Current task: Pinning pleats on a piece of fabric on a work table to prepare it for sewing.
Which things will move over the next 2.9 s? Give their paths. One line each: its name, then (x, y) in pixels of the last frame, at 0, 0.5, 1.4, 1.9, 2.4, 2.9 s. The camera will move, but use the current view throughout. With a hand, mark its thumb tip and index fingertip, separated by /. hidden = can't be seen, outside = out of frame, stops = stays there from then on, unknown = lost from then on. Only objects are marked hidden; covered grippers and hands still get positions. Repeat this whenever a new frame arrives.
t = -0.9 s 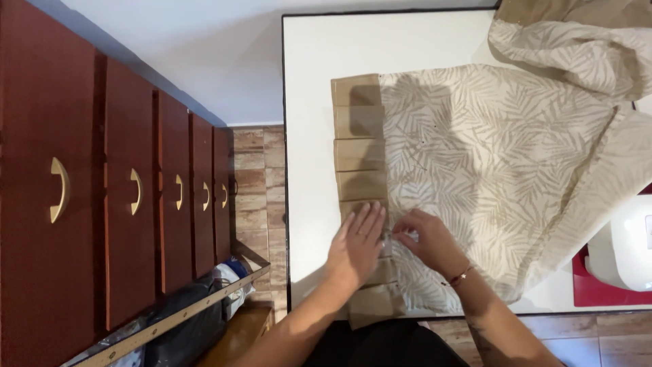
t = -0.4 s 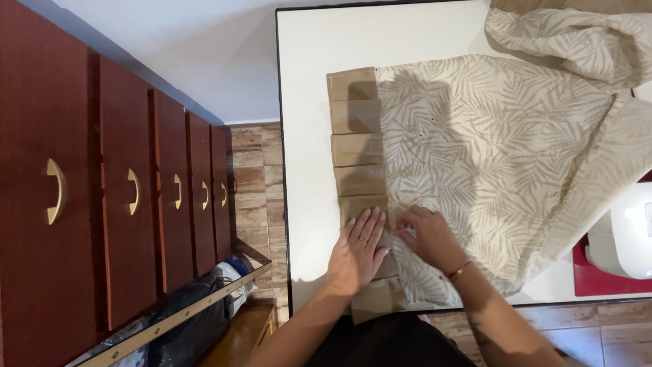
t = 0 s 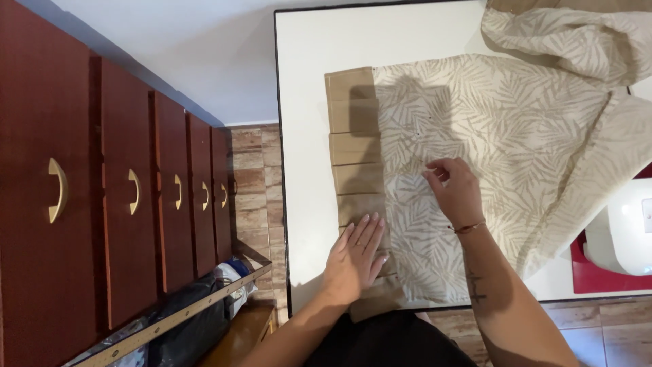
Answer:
small sewing pin: hidden hidden hidden (397, 278) (412, 275) (458, 139)
left hand: (387, 257)/(382, 223) (386, 279)/(381, 242) (386, 281)/(382, 243) (392, 291)/(383, 243) (389, 289)/(380, 242) (405, 285)/(400, 246)
right hand: (426, 176)/(431, 170) (392, 256)/(396, 251) (425, 215)/(426, 208) (400, 277)/(400, 272) (410, 277)/(412, 271) (463, 147)/(460, 136)

